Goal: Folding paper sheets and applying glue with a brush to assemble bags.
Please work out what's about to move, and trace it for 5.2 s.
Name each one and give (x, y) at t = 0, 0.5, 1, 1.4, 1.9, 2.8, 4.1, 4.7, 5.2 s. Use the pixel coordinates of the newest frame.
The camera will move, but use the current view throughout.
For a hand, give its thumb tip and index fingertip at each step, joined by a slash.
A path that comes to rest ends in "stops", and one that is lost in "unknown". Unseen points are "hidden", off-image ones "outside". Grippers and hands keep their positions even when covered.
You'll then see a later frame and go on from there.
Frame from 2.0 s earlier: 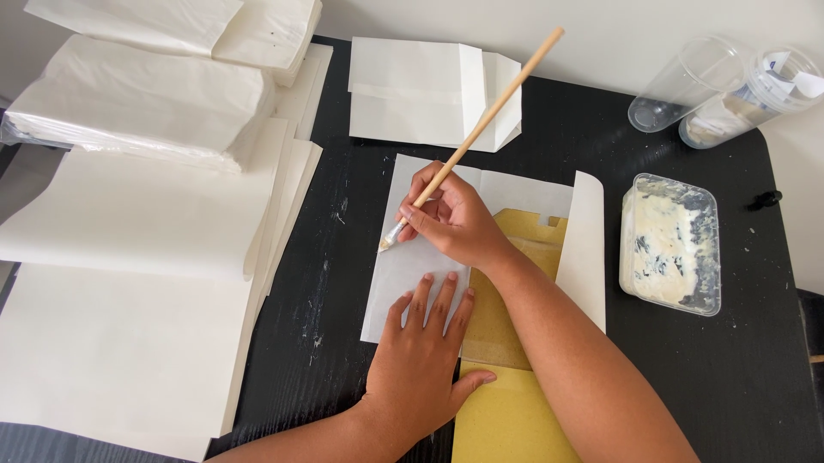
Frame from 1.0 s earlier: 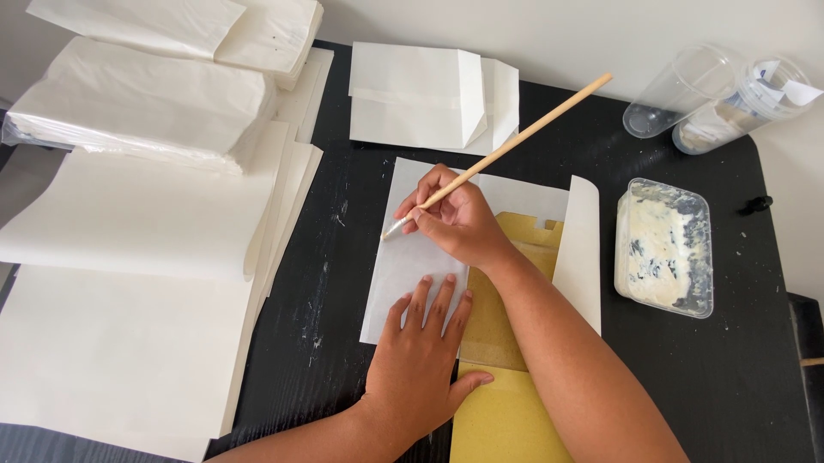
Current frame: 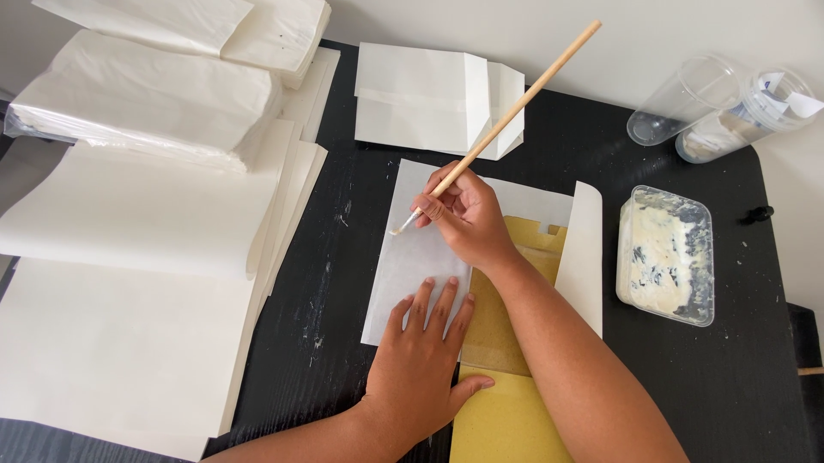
long wooden glue brush: (497, 129) (514, 150) (521, 152) (521, 159) (523, 167) (564, 272) (811, 282) (751, 285) (756, 294)
left hand: (495, 381)/(469, 296) (494, 381)/(469, 296) (494, 381)/(470, 296) (495, 381)/(471, 296) (496, 381)/(471, 296) (485, 380)/(461, 298) (484, 369)/(467, 299) (473, 369)/(461, 295) (473, 368)/(463, 296)
right hand: (417, 198)/(426, 194) (425, 187)/(429, 188) (426, 191)/(433, 185) (427, 192)/(432, 187) (428, 191)/(430, 187) (403, 259)/(402, 244) (692, 272)/(686, 274) (676, 273)/(667, 271) (677, 275)/(680, 276)

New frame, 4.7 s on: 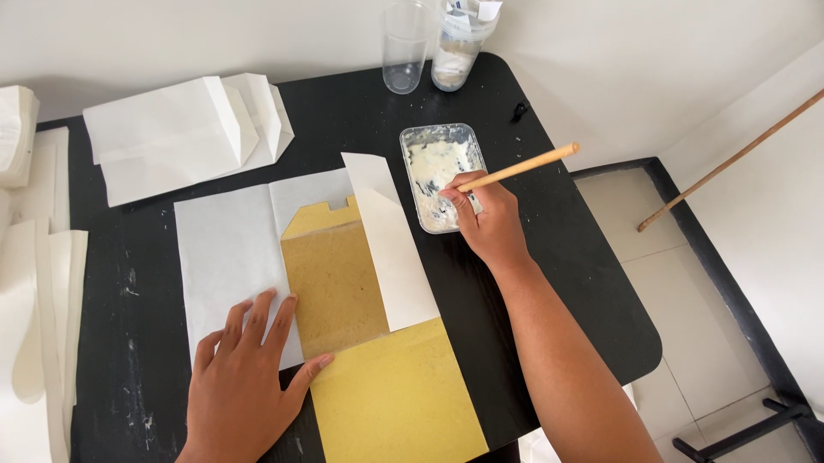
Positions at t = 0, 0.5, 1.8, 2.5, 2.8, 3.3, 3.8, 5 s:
long wooden glue brush: (502, 174) (503, 179) (580, 167) (292, 103) (220, 114) (222, 128) (228, 129) (242, 139)
left hand: (329, 359)/(289, 300) (327, 358)/(289, 300) (329, 358)/(289, 300) (341, 353)/(292, 298) stops
right hand: (448, 191)/(446, 192) (446, 193)/(450, 192) (480, 189)/(478, 187) (200, 175)/(213, 174) (162, 196)/(170, 192) (177, 214)/(181, 206) stops

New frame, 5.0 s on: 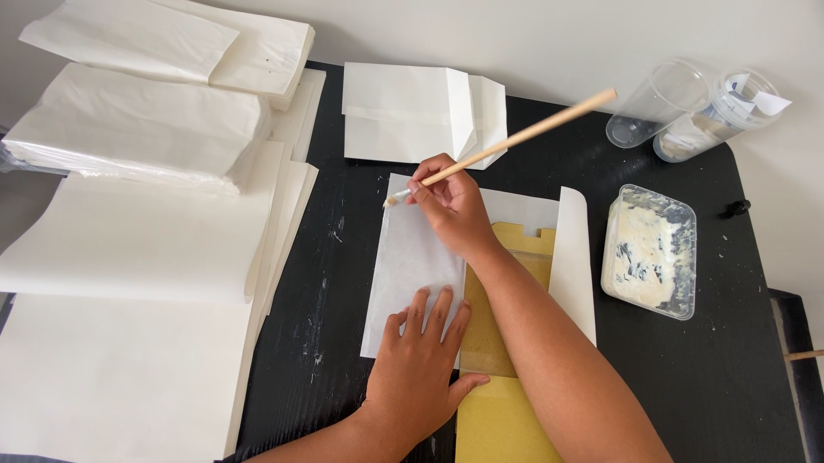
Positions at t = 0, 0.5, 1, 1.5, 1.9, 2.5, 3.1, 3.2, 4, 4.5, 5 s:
long wooden glue brush: (497, 148) (513, 150) (518, 171) (509, 171) (502, 152) (512, 158) (508, 175) (514, 178) (499, 132) (470, 142) (470, 141)
right hand: (411, 186)/(414, 183) (421, 177)/(426, 173) (425, 168)/(421, 164) (421, 170)/(417, 168) (414, 186)/(408, 175) (422, 168)/(421, 166) (422, 169)/(417, 163) (430, 163)/(427, 160) (412, 174)/(424, 184) (393, 217)/(403, 220) (396, 217)/(403, 218)

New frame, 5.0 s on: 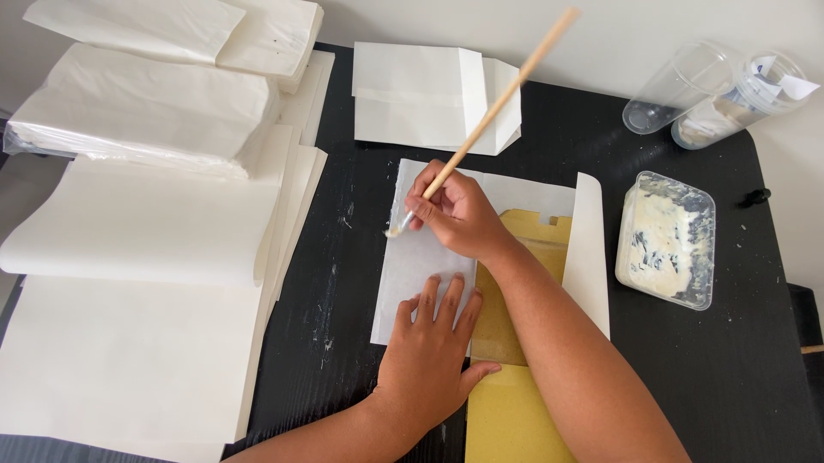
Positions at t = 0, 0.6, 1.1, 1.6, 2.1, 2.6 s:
long wooden glue brush: (484, 123) (507, 131) (454, 137) (475, 118) (525, 130) (527, 145)
right hand: (407, 202)/(414, 204) (413, 196)/(418, 188) (394, 229)/(403, 226) (403, 199)/(411, 194) (429, 164)/(433, 161) (431, 155)/(434, 154)

